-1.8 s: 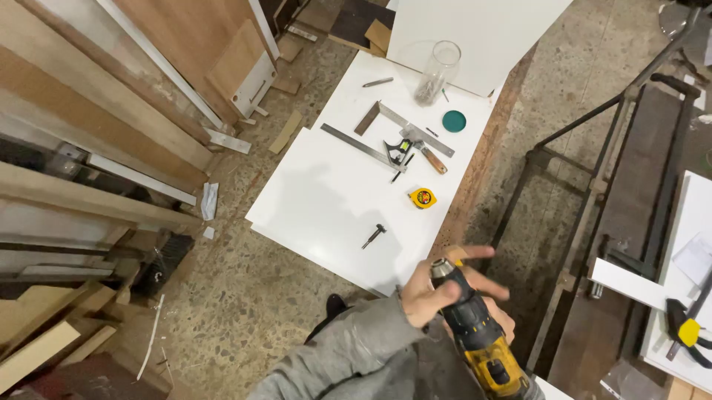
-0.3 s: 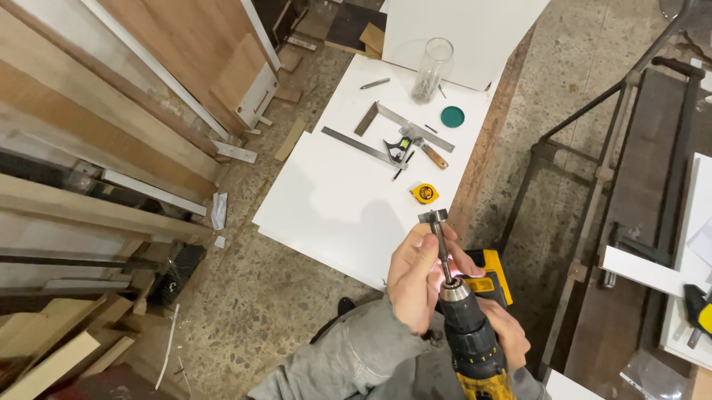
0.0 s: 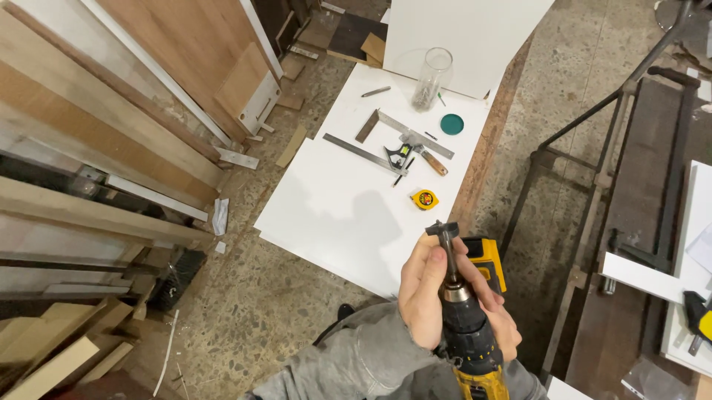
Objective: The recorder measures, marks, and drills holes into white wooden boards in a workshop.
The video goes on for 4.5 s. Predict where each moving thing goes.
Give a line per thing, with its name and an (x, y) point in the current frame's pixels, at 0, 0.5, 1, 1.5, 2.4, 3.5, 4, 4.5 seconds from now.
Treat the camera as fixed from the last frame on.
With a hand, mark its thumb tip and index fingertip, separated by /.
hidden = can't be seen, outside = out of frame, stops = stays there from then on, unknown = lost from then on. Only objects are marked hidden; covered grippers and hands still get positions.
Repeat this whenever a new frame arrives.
yellow and black cordless drill: (473, 344) hidden hidden hidden (445, 350) (437, 355) outside (433, 392)
metal Forstner drill bit: (447, 247) (405, 212) (388, 213) (387, 216) (395, 222) (377, 216) (347, 237) (356, 233)
left hand: (438, 249)/(460, 250) (391, 213)/(416, 217) (377, 214)/(401, 217) (376, 215)/(401, 217) (443, 262)/(459, 227) (387, 239)/(372, 197) (416, 261)/(469, 270) (435, 243)/(489, 273)
right hand: (445, 318)/(447, 300) (427, 276)/(425, 250) (432, 263)/(420, 236) (426, 259)/(414, 232) (426, 278)/(432, 277) (435, 276)/(438, 259) (443, 293)/(440, 270) (430, 307)/(418, 304)

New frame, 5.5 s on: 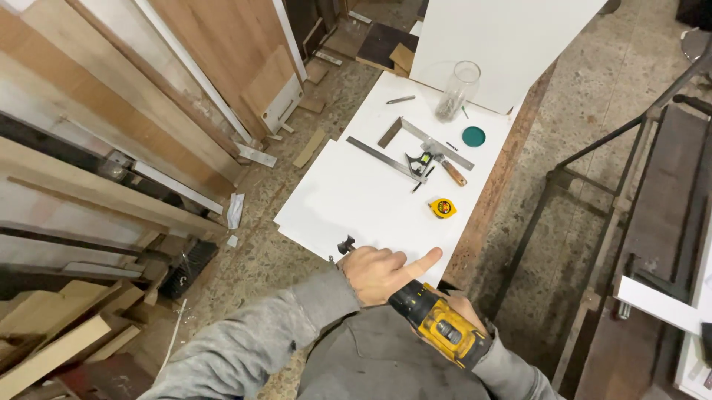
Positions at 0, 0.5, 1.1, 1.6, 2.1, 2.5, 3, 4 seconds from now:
yellow and black cordless drill: (438, 318) (413, 277) (378, 218) (331, 255) stops
metal Forstner drill bit: (348, 247) (364, 212) (369, 168) (327, 207) stops
left hand: (407, 288)/(439, 251) (392, 260)/(420, 238) (332, 298)/(326, 277) (334, 256)/(347, 237) (522, 259)/(496, 197) (521, 237)/(492, 184) (496, 233)/(472, 174) (476, 264)/(440, 203)
right hand: (441, 291)/(423, 302) (416, 295)/(413, 254) (382, 239)/(381, 206) (389, 238)/(398, 201) (518, 278)/(489, 218) (580, 302)/(525, 208) (518, 336)/(480, 268) (495, 254)/(474, 209)

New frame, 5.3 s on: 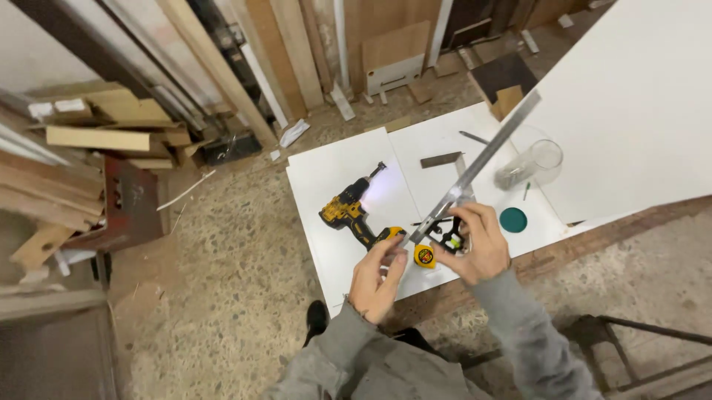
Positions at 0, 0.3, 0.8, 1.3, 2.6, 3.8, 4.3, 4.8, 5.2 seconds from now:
combination square with black head: (462, 187) (468, 225) (422, 261) (398, 297) (382, 305) (385, 308) (382, 308) (381, 303) (378, 302)
left hand: (402, 260)/(400, 242) (399, 243)/(395, 248) (365, 225)/(367, 234) (365, 243)/(366, 247) (363, 243)/(367, 245) (361, 240)/(382, 251) (355, 236)/(380, 245) (355, 234)/(378, 246) (351, 236)/(377, 251)
right hand: (434, 243)/(451, 211) (408, 263)/(452, 239) (425, 279)/(419, 251) (394, 273)/(397, 257) (408, 281)/(405, 267) (427, 305)/(427, 292) (427, 306)/(426, 290) stops

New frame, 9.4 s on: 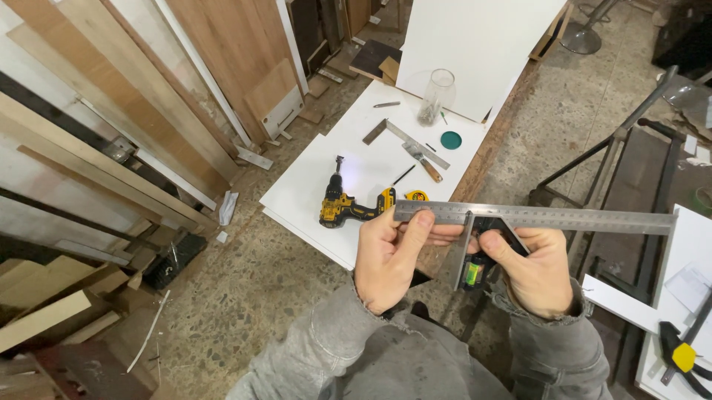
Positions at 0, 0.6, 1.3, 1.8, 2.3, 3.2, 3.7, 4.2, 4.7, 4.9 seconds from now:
combination square with black head: (507, 217) (513, 217) (511, 215) (509, 215) (507, 215) (507, 217) (501, 220) (494, 223) (491, 225) (487, 230)
left hand: (426, 215)/(446, 214) (420, 215)/(445, 217) (421, 213)/(443, 212) (423, 214)/(444, 213) (424, 217)/(442, 214) (427, 218)/(445, 216) (420, 216)/(442, 217) (418, 218)/(438, 215) (421, 220)/(439, 220) (422, 228)/(439, 228)
right hand: (487, 237)/(478, 232) (495, 238)/(485, 230) (483, 242)/(481, 228) (481, 242)/(480, 231) (479, 244)/(480, 235) (479, 245)/(480, 240) (483, 245)/(470, 243) (480, 250)/(467, 246) (473, 250)/(464, 243) (469, 252)/(462, 240)

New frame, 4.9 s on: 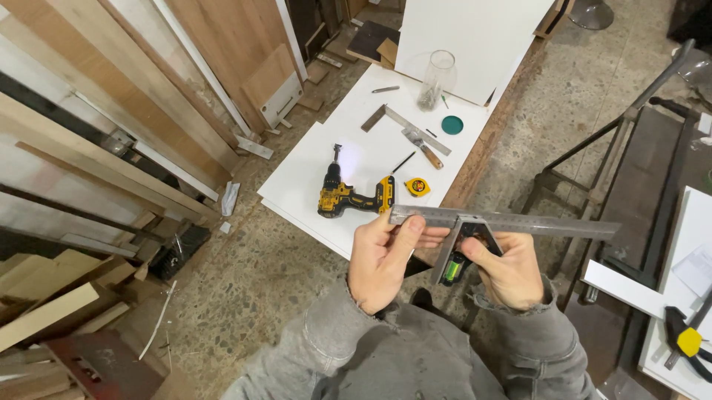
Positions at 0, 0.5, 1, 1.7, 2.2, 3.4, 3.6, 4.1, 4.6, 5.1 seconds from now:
combination square with black head: (485, 221) (480, 234) (427, 220) (281, 175) (285, 181) (296, 174) (294, 172) (297, 184) stops
black pencil: (403, 162) (403, 162) (403, 162) (416, 155) (321, 146) (279, 137) (278, 133) (319, 168) (311, 165) (297, 146)
left hand: (417, 219)/(435, 219) (428, 244)/(443, 244) (437, 249)/(431, 230) (271, 174)/(271, 174) (279, 175)/(277, 174) (309, 191)/(301, 193) (309, 191)/(304, 191) stops
right hand: (468, 243)/(461, 230) (472, 255)/(457, 246) (440, 269)/(433, 252) (446, 182)/(441, 179) (346, 209)/(345, 214) (304, 203)/(309, 193) (300, 200)/(308, 190) (340, 217)/(333, 227) (328, 217)/(320, 227) (314, 203)/(321, 203)

